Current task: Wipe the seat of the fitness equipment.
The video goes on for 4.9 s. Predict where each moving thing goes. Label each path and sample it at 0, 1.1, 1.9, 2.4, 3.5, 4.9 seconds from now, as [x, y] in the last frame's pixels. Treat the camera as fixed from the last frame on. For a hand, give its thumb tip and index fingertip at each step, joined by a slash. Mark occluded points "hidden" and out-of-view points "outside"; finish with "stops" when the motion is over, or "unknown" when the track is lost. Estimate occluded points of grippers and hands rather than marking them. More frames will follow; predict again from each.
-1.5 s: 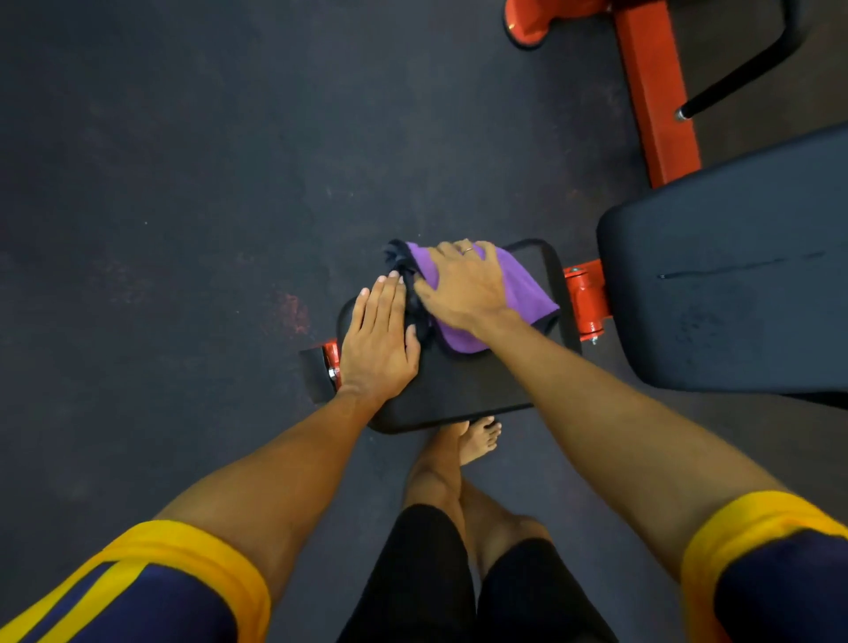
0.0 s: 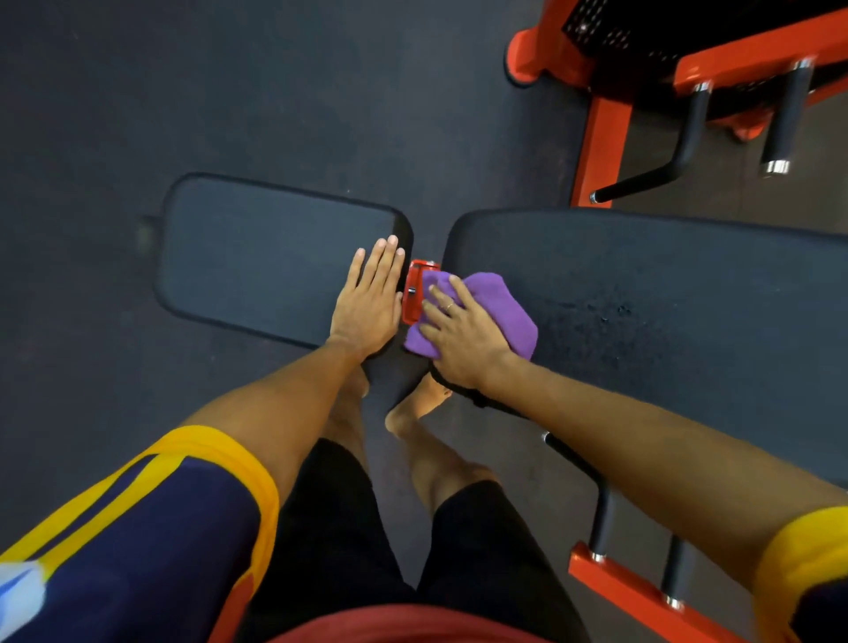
purple cleaning cloth with black backing: [474, 316] [497, 347] [467, 352] [533, 331] [617, 259] [632, 295]
left hand: [398, 290]/[393, 248] [387, 322]/[385, 282] [389, 328]/[385, 286] [432, 336]/[432, 299] [496, 242]/[479, 208] [495, 242]/[485, 205]
right hand: [430, 353]/[420, 316] [454, 386]/[433, 344] [430, 391]/[417, 360] [478, 358]/[476, 303] [554, 253]/[572, 199] [571, 289]/[605, 219]

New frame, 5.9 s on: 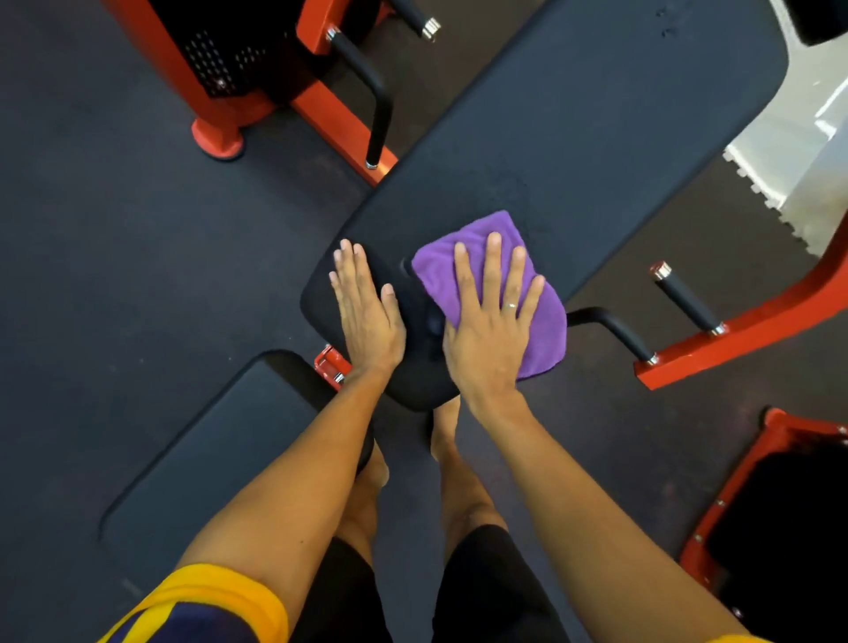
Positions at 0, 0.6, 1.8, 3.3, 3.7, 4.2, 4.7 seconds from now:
purple cleaning cloth with black backing: [493, 292] [565, 274] [560, 253] [479, 163] [494, 138] [543, 80] [609, 12]
left hand: [379, 284]/[350, 250] [463, 237]/[445, 192] [466, 237]/[440, 191] [400, 215]/[365, 192] [406, 215]/[368, 190] [404, 217]/[368, 188] [425, 178]/[397, 157]
right hand: [466, 305]/[472, 244] [525, 280]/[597, 247] [521, 282]/[522, 221] [408, 200]/[402, 149] [407, 171]/[413, 129] [452, 115]/[464, 77] [522, 21]/outside

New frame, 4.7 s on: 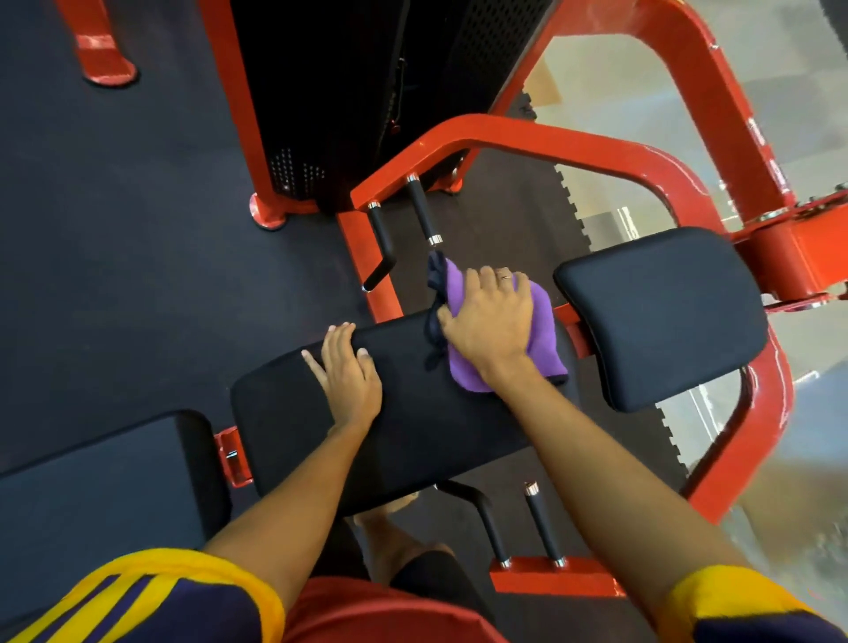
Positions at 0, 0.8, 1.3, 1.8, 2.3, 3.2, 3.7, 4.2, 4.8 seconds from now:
purple cleaning cloth with black backing: [498, 326] [532, 349] [547, 368] [538, 363] [530, 373] [539, 417] [495, 451] [486, 463] [644, 447]
left hand: [358, 354]/[349, 329] [429, 327]/[429, 307] [432, 327]/[430, 306] [431, 325]/[430, 304] [432, 324]/[430, 306] [441, 348]/[435, 307] [443, 352]/[436, 311] [445, 353]/[438, 311] [534, 314]/[543, 283]
right hand: [445, 306]/[474, 291] [476, 334]/[508, 283] [507, 337]/[558, 304] [498, 335]/[546, 296] [490, 360]/[524, 316] [531, 399]/[600, 402] [483, 426]/[546, 435] [459, 446]/[518, 434] [629, 435]/[710, 418]

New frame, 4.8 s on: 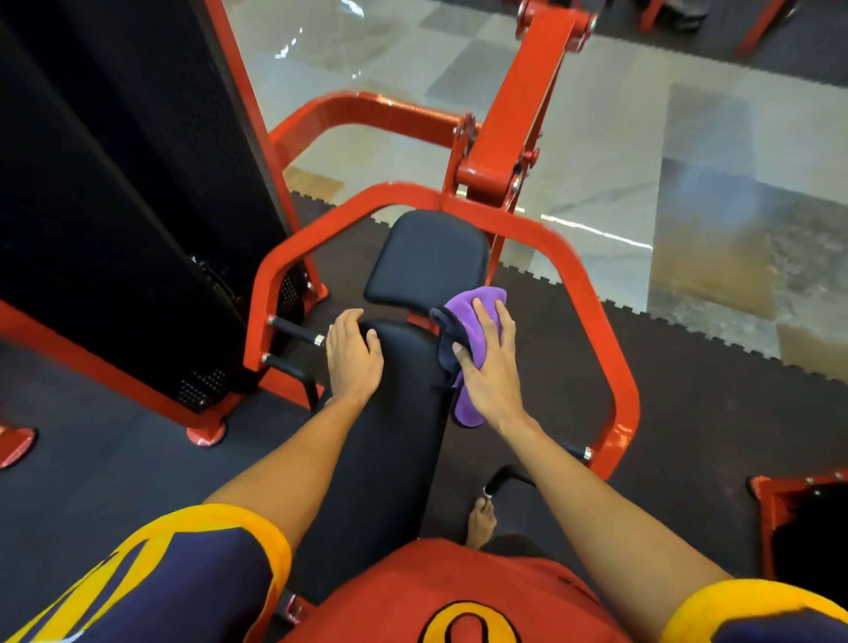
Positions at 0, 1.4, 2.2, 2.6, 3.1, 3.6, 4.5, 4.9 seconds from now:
purple cleaning cloth with black backing: [469, 345] [466, 254] [463, 246] [464, 280] [460, 302] [462, 286] [453, 304] [451, 291]
left hand: [367, 334]/[358, 314] [412, 257]/[399, 228] [412, 258]/[400, 223] [412, 257]/[399, 225] [411, 256]/[399, 223] [413, 257]/[400, 226] [371, 314]/[355, 295] [364, 327]/[347, 324]
right hand: [457, 346]/[478, 300] [424, 231]/[431, 202] [436, 203]/[453, 216] [444, 281]/[470, 236] [439, 309]/[469, 266] [444, 288]/[471, 247] [455, 325]/[423, 296] [425, 323]/[390, 298]

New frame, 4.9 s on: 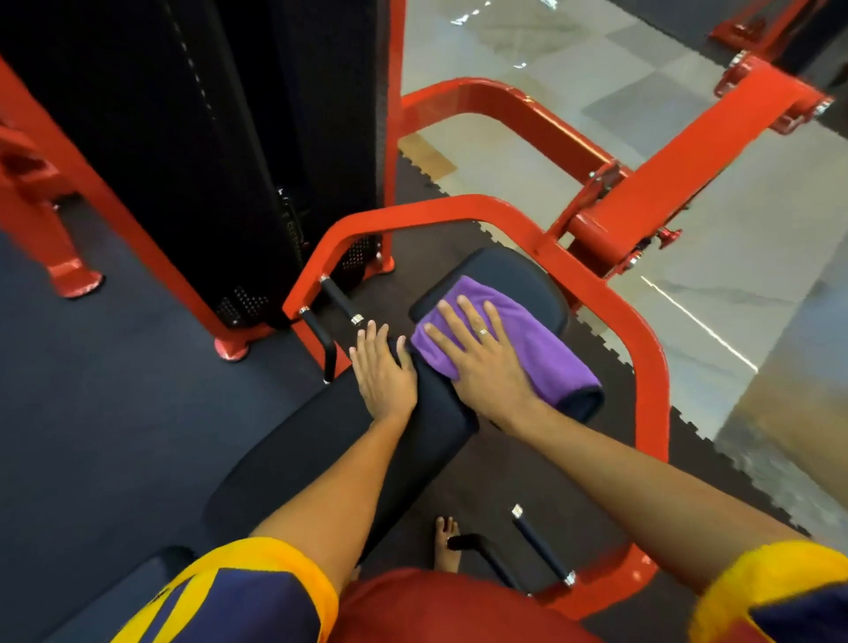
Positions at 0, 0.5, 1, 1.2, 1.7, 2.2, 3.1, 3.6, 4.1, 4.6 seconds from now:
purple cleaning cloth with black backing: [505, 349] [473, 315] [464, 306] [503, 282] [502, 291] [521, 289] [473, 291] [447, 350] outside hidden
left hand: [396, 343]/[382, 328] [393, 348]/[368, 332] [392, 346]/[371, 331] [393, 346]/[371, 332] [392, 347]/[373, 333] [396, 349]/[373, 334] [401, 358]/[374, 342] [361, 363]/[363, 354] outside unknown
right hand: [460, 368]/[435, 326] [414, 333]/[415, 305] [399, 333]/[408, 302] [440, 278]/[453, 252] [448, 300]/[450, 262] [483, 295]/[477, 250] [411, 314]/[421, 295] [384, 362]/[384, 342] outside unknown

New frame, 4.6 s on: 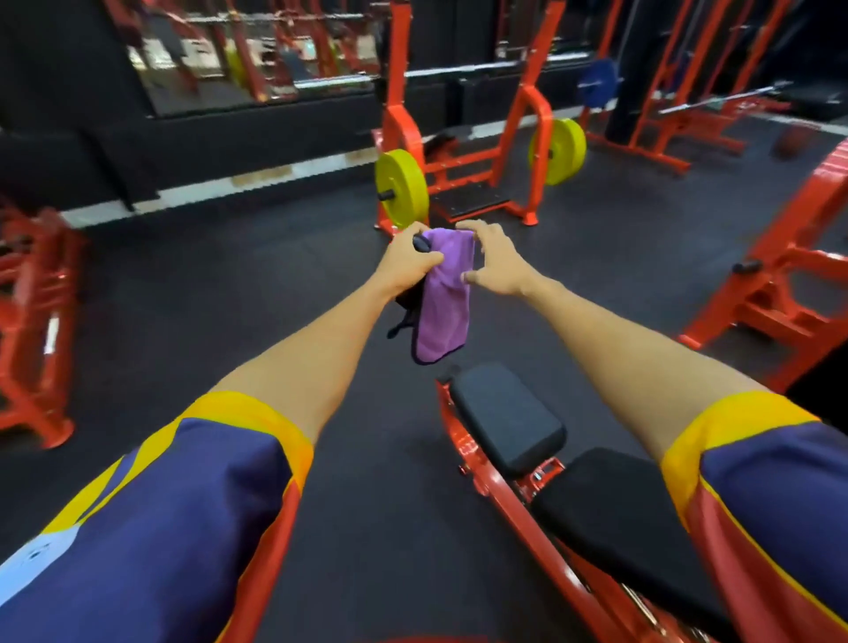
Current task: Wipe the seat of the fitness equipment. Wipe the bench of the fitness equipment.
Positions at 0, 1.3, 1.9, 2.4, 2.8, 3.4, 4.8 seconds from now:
purple cleaning cloth with black backing: [439, 293] [244, 206] [201, 176] [157, 151] [172, 142] [177, 132] [236, 88]
left hand: [432, 263]/[432, 251] [208, 177]/[199, 168] [159, 181]/[164, 164] [129, 153]/[129, 143] [158, 128]/[161, 133] [174, 115]/[178, 117] [232, 79]/[231, 80]
right hand: [463, 287]/[459, 237] [258, 175]/[252, 165] [204, 146]/[190, 137] [167, 133]/[158, 119] [175, 124]/[162, 116] [183, 117]/[178, 111] [245, 85]/[250, 82]

